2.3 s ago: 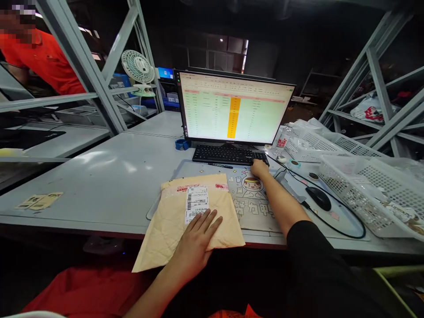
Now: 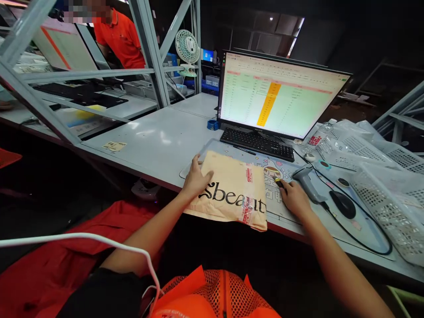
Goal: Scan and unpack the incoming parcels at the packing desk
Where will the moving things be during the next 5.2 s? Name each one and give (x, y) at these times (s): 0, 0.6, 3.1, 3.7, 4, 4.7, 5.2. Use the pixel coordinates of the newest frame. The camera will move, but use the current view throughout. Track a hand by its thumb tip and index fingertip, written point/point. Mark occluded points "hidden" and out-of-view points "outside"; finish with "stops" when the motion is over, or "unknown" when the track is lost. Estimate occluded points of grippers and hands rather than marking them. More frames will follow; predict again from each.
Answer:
yellow padded envelope: (229, 190) (231, 189) hidden hidden outside outside hidden
white and cream pouch: hidden hidden (242, 182) (239, 184) (229, 183) (228, 186) (225, 181)
grey barcode scanner: (307, 184) (307, 184) (307, 184) (307, 184) (307, 184) (306, 179) (286, 184)
black and yellow utility knife: (280, 183) (290, 193) stops
left hand: (211, 171)/(201, 156) (228, 170)/(226, 172) (240, 201)/(243, 175) (228, 192)/(224, 171) (219, 197)/(217, 173) (261, 210)/(256, 182) (260, 198)/(251, 173)
right hand: (283, 188)/(282, 181) (226, 193)/(227, 189) unknown

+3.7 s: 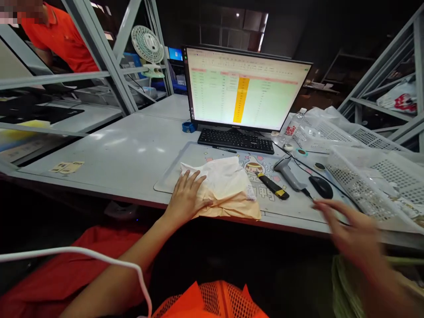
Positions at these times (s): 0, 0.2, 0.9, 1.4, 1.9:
white and cream pouch: (220, 187) (209, 188) (209, 191) (206, 186) (208, 186)
grey barcode scanner: (289, 173) (289, 173) (286, 169) (265, 180) (283, 165)
left hand: (210, 198)/(203, 176) (202, 205)/(196, 179) (245, 210)/(238, 182) (243, 198)/(232, 174) (199, 219)/(207, 185)

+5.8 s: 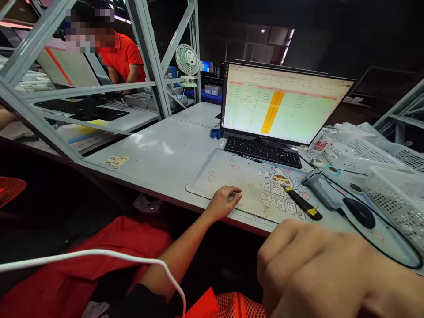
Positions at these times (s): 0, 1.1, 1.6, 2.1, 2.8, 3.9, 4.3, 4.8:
grey barcode scanner: (321, 189) hidden hidden hidden (323, 188) (334, 184) (315, 180) (325, 196)
grey plastic mailer bag: hidden (106, 299) (90, 299) (67, 299) (244, 189) (245, 192) stops

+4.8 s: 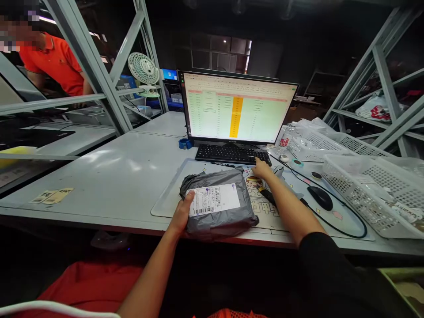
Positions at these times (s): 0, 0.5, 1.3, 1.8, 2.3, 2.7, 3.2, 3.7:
black and yellow utility knife: (268, 195) (268, 195) (262, 180) (192, 179) (262, 192) (265, 194) (275, 201) (275, 201)
grey plastic mailer bag: (218, 203) (218, 204) (206, 194) (208, 195) (213, 195) (212, 197) (208, 204) (186, 206)
right hand: (250, 167)/(254, 163) (249, 166)/(249, 159) (266, 176)/(259, 168) (199, 176)/(198, 178) (268, 187)/(260, 188) (267, 197)/(261, 187) (208, 189)/(202, 178) (210, 196)/(198, 189)

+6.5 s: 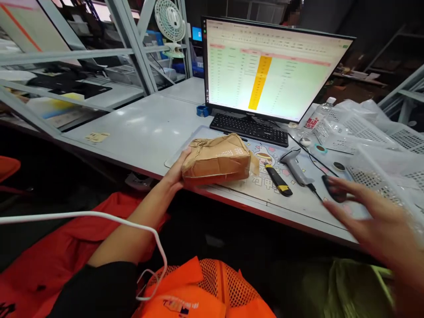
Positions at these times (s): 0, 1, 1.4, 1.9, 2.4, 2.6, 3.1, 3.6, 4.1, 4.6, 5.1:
black and yellow utility knife: (278, 180) (269, 173) (276, 178) (266, 168) (259, 182) (263, 168) (181, 146) (262, 169) (241, 163) stops
taped brown cardboard box: (217, 161) (220, 148) (222, 161) (227, 161) (228, 160) (207, 157) (191, 159) (183, 151) (207, 151) (207, 154) (201, 149)
left hand: (193, 147)/(205, 151) (209, 160)/(203, 137) (209, 170)/(225, 149) (219, 170)/(235, 151) (215, 170)/(227, 149) (200, 167)/(202, 143) (176, 168)/(178, 145) (165, 165)/(171, 141) (186, 166)/(194, 154) (196, 151)/(205, 138) (203, 166)/(199, 152)
right hand: (301, 200)/(304, 174) (269, 177)/(271, 168) (278, 172)/(276, 164) (269, 176)/(266, 153) (271, 201)/(260, 175) (273, 179)/(260, 153) (212, 157)/(190, 147) (264, 167)/(260, 163) (232, 134)/(227, 131) (216, 131)/(211, 131) (220, 128)/(215, 130)

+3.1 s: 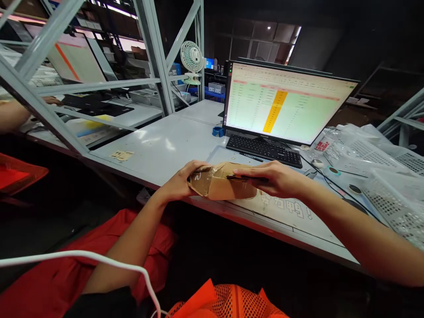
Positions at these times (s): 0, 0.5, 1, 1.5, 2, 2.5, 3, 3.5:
black and yellow utility knife: (246, 178) (288, 191) stops
taped brown cardboard box: (222, 181) (210, 172) (234, 173) (235, 176) (229, 172) (233, 174) (228, 171) (225, 173)
left hand: (208, 191)/(210, 168) (196, 186)/(198, 162) (214, 187)/(219, 175) (228, 174)/(234, 161) (233, 188)/(229, 175) (214, 161)/(217, 155) (215, 149)/(209, 147) (216, 152)/(226, 142)
right hand: (251, 182)/(232, 173) (286, 188)/(280, 184) (262, 159)/(254, 156) (244, 155)/(236, 154) (245, 152)/(238, 153) (244, 154)/(243, 160) (244, 150)/(244, 158) (245, 153)/(244, 162)

